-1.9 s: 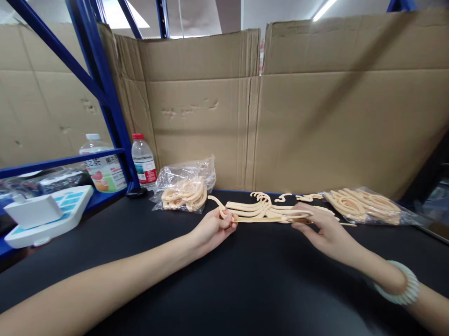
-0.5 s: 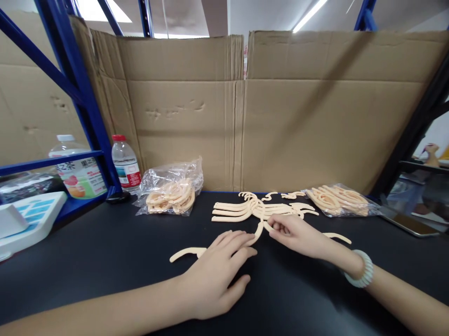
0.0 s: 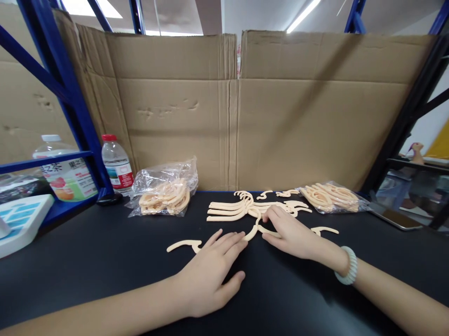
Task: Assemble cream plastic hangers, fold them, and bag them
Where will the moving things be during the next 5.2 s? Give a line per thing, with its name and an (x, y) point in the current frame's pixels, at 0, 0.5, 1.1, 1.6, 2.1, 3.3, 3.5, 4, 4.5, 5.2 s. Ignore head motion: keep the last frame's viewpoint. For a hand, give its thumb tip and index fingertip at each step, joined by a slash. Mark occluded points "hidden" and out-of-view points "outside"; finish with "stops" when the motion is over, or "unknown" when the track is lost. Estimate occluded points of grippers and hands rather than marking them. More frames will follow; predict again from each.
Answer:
cream hanger end piece: (186, 245) (185, 239) (186, 235) (191, 227) (191, 227) (190, 227) (189, 229) (180, 230) stops
cream hanger end piece: (265, 194) (265, 194) (265, 194) (265, 194) (265, 194) (265, 194) (265, 194) (265, 194) (258, 196) (241, 217)
left hand: (241, 276)/(253, 244) (242, 270)/(246, 234) (242, 270)/(248, 235) (241, 271)/(248, 240) (242, 277)/(260, 260) (240, 275)/(251, 243) (241, 275)/(251, 245) (240, 277)/(260, 262) (239, 283)/(257, 270) (243, 241)/(243, 224)
right hand: (265, 233)/(264, 227) (259, 232)/(258, 211) (258, 230)/(257, 210) (259, 231)/(255, 210) (260, 232)/(255, 219) (264, 243)/(266, 247) (265, 244)/(266, 248) (272, 202)/(269, 205) (260, 196)/(256, 200) (254, 215)/(256, 213)

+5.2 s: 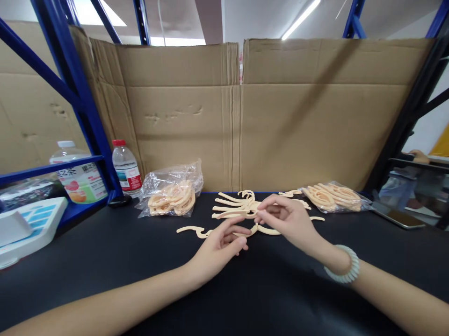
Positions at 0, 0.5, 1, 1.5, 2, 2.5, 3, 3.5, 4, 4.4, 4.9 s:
cream plastic hanger: (249, 210) (249, 210) (250, 209) (258, 198) (273, 199) (280, 199) (276, 205) (277, 204) (277, 203) (273, 206) (275, 199)
cream hanger end piece: (247, 216) (228, 219) (219, 219) (208, 213) (203, 212) (211, 214) stops
left hand: (249, 238)/(248, 223) (243, 225)/(236, 236) (244, 230)/(238, 231) (235, 221)/(230, 223) (228, 215)/(220, 219) (232, 217)/(227, 221) (233, 223)/(224, 225) (232, 223)/(223, 225) (233, 225)/(222, 226) (232, 228)/(222, 227) (233, 229)/(221, 227)
right hand: (259, 214)/(261, 212) (266, 213)/(262, 213) (270, 214)/(268, 214) (272, 204)/(274, 205) (286, 207)/(283, 208) (291, 205)/(288, 206) (290, 207)/(285, 207) (290, 206)/(285, 207) (290, 205)/(285, 206) (289, 208)/(284, 208) (291, 203)/(287, 204)

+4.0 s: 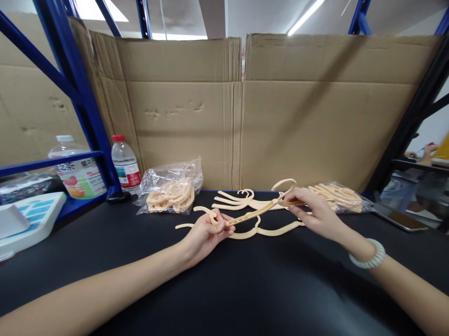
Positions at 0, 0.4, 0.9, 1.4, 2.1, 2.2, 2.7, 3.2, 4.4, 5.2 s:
cream plastic hanger: (277, 203) (274, 205) (275, 198) (279, 203) (278, 206) (277, 205) (269, 193) (256, 213) (260, 227) (260, 225)
cream hanger end piece: (210, 213) (209, 215) (210, 214) (212, 215) (212, 215) (212, 215) (199, 214) (186, 242) (191, 232) (191, 230)
left hand: (232, 224)/(221, 225) (231, 227)/(220, 226) (232, 228)/(220, 226) (230, 228)/(222, 227) (232, 230)/(221, 227) (231, 230)/(222, 227) (227, 216)/(217, 220) (256, 303)/(276, 286) (250, 274)/(255, 236) (250, 269)/(251, 234)
right hand: (291, 205)/(286, 205) (289, 208)/(284, 208) (292, 203)/(288, 204) (293, 204)/(287, 203) (293, 206)/(287, 206) (292, 207)/(285, 206) (288, 205)/(280, 203) (275, 226)/(267, 226) (279, 232)/(270, 231) (279, 229)/(271, 229)

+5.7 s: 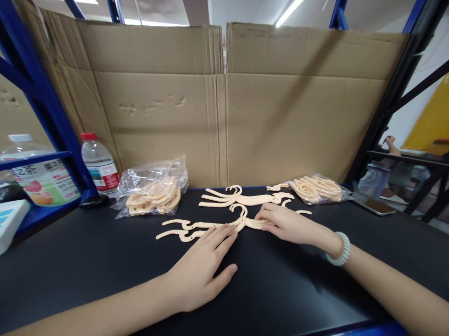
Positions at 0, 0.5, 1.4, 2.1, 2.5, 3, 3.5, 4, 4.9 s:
cream hanger end piece: hidden hidden hidden hidden hidden (271, 187) (274, 174) (215, 221) (203, 216)
left hand: (232, 267)/(243, 237) (231, 272)/(254, 257) (231, 272)/(258, 258) (231, 272)/(254, 262) (230, 273)/(253, 263) (230, 275)/(252, 263) (230, 275)/(251, 264) (229, 231)/(232, 229) (226, 232)/(222, 232)
right hand: (263, 223)/(256, 224) (262, 233)/(252, 226) (256, 253)/(250, 261) (263, 208)/(260, 212) (279, 186)/(272, 188) (270, 188)/(270, 188) (274, 175)/(272, 177) (228, 222)/(234, 220) (253, 197)/(254, 199)

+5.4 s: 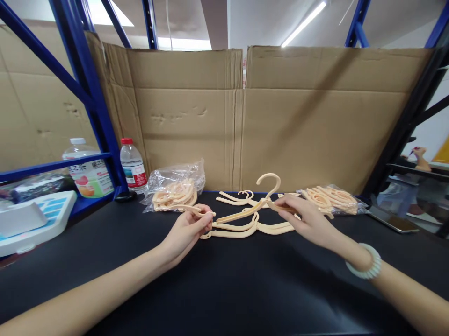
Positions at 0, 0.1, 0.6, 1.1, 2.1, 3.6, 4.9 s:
cream plastic hanger: (267, 201) (267, 204) (269, 215) (268, 217) (262, 222) (258, 230) (257, 225)
cream hanger end piece: (192, 210) (196, 213) (198, 216) (200, 217) (192, 220) (191, 236) (194, 228)
left hand: (216, 215)/(210, 217) (217, 218)/(211, 219) (218, 226)/(214, 230) (217, 228)/(212, 232) (215, 230)/(202, 229) (228, 282)/(244, 272) (230, 279)/(244, 259)
right hand: (280, 209)/(274, 208) (281, 213)/(275, 211) (280, 223)/(274, 220) (281, 223)/(274, 221) (278, 232)/(270, 228) (278, 238)/(275, 241) (279, 231)/(265, 224)

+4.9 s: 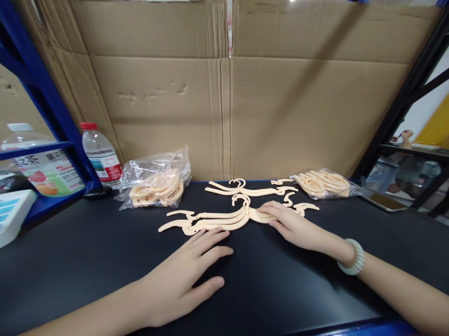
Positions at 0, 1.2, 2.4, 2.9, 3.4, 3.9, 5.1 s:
cream hanger end piece: hidden hidden hidden (276, 182) (269, 183) (254, 174) (181, 211)
left hand: (218, 279)/(235, 255) (218, 284)/(239, 265) (215, 283)/(237, 266) (216, 285)/(237, 269) (216, 288)/(237, 272) (220, 266)/(231, 252) (205, 222)/(198, 225)
right hand: (272, 220)/(257, 214) (275, 260)/(268, 267) (274, 236)/(268, 246) (280, 179)/(278, 181) (264, 186)/(265, 182) (259, 170)/(255, 171) (259, 192)/(259, 194)

